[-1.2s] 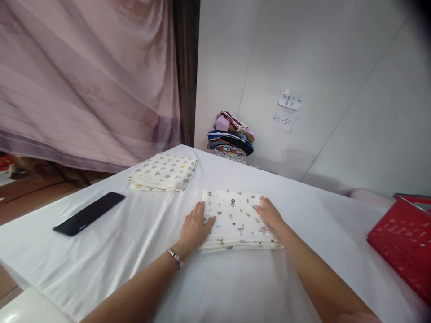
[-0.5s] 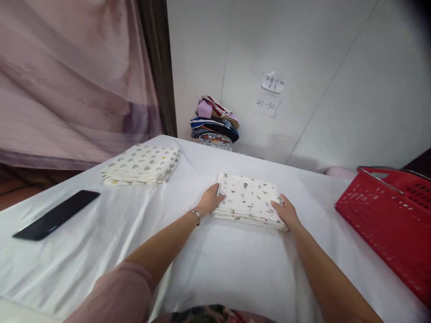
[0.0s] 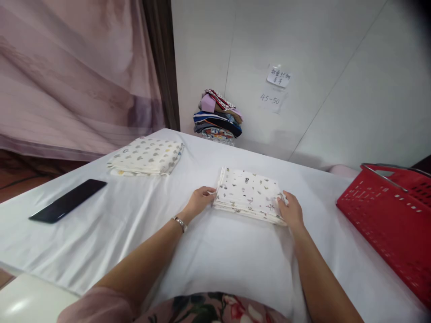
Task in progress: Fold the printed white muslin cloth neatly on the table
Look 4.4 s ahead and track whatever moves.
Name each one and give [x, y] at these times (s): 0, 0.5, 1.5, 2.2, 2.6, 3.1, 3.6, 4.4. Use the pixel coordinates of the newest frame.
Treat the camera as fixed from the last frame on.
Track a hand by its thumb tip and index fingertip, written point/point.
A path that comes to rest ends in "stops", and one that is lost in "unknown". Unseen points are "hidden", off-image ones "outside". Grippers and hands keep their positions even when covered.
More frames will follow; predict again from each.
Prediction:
left hand: [216, 195]/[216, 192] [217, 201]/[220, 204] [214, 200]/[213, 203] [215, 204]/[213, 203] stops
right hand: [279, 198]/[281, 192] [249, 211]/[244, 206] [236, 208]/[232, 204] [220, 203]/[218, 204] [221, 200]/[219, 205] [224, 199]/[220, 202] [221, 178]/[223, 183] [221, 180]/[223, 184]

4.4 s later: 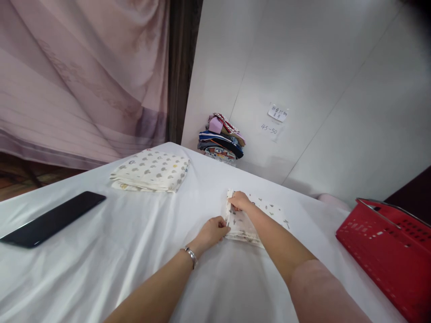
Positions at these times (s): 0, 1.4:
left hand: [229, 229]/[226, 230] [229, 228]/[230, 220]

